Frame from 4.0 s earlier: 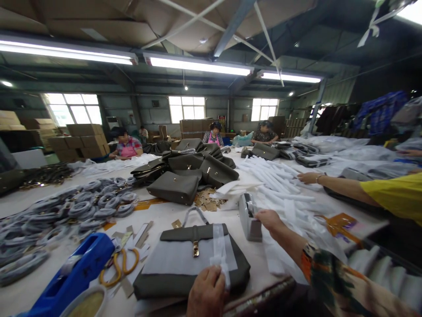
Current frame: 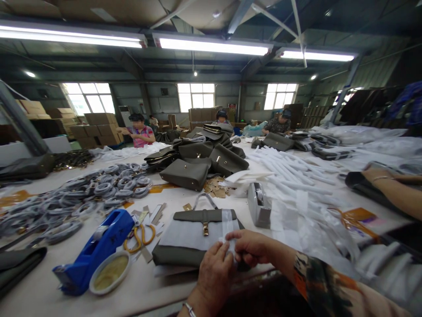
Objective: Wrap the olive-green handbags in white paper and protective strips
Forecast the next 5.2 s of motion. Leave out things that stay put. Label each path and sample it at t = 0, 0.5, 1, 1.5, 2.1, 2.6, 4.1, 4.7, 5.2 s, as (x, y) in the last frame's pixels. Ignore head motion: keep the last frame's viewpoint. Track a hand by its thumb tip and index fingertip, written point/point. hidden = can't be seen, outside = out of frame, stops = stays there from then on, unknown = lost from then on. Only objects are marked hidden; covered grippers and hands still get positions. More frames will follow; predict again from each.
olive-green handbag wrapped in white paper: (199, 236) (199, 236) (199, 236) (203, 235) (211, 219) (212, 210) (201, 176) stops
right hand: (237, 249)/(226, 238) (230, 243)/(225, 236) (233, 250)/(225, 239) (232, 219)/(232, 214) (229, 218)/(229, 214) (230, 220)/(233, 214) (210, 175)/(208, 177) (204, 173)/(203, 177) (206, 173)/(204, 178)

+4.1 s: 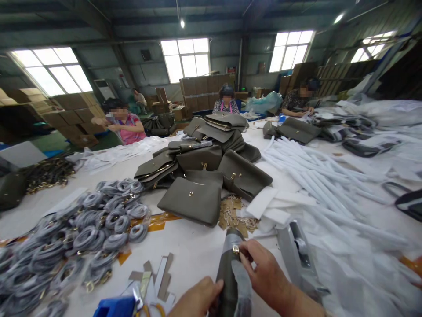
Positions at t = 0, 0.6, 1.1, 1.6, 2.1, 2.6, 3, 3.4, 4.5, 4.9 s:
olive-green handbag wrapped in white paper: (233, 280) (226, 270) (228, 271) (229, 267) (229, 266) (228, 265) (229, 265) (229, 267) (230, 263) (220, 271)
left hand: outside/(225, 295) (217, 247)/(223, 254) (214, 249)/(220, 257) (222, 245)/(225, 251) (227, 247)/(226, 244) (225, 244)/(226, 244) (222, 247)/(227, 248) (222, 251)/(227, 253) (221, 247)/(224, 250) unknown
right hand: (242, 254)/(239, 257) (232, 248)/(230, 254) (234, 245)/(232, 256) (235, 248)/(233, 255) (237, 247)/(236, 252) (235, 249)/(234, 256) (235, 248)/(233, 250) (233, 248)/(230, 255) (236, 253)/(233, 259) (236, 239)/(234, 231)

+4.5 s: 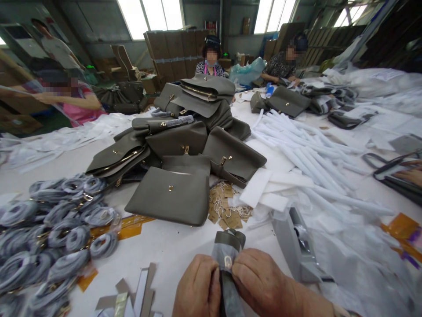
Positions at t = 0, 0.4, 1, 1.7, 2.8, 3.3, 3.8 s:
olive-green handbag wrapped in white paper: (229, 286) (215, 288) outside outside (236, 312) stops
right hand: (238, 277)/(235, 286) (235, 250)/(229, 234) (261, 285)/(259, 269) outside/(234, 311) outside outside outside

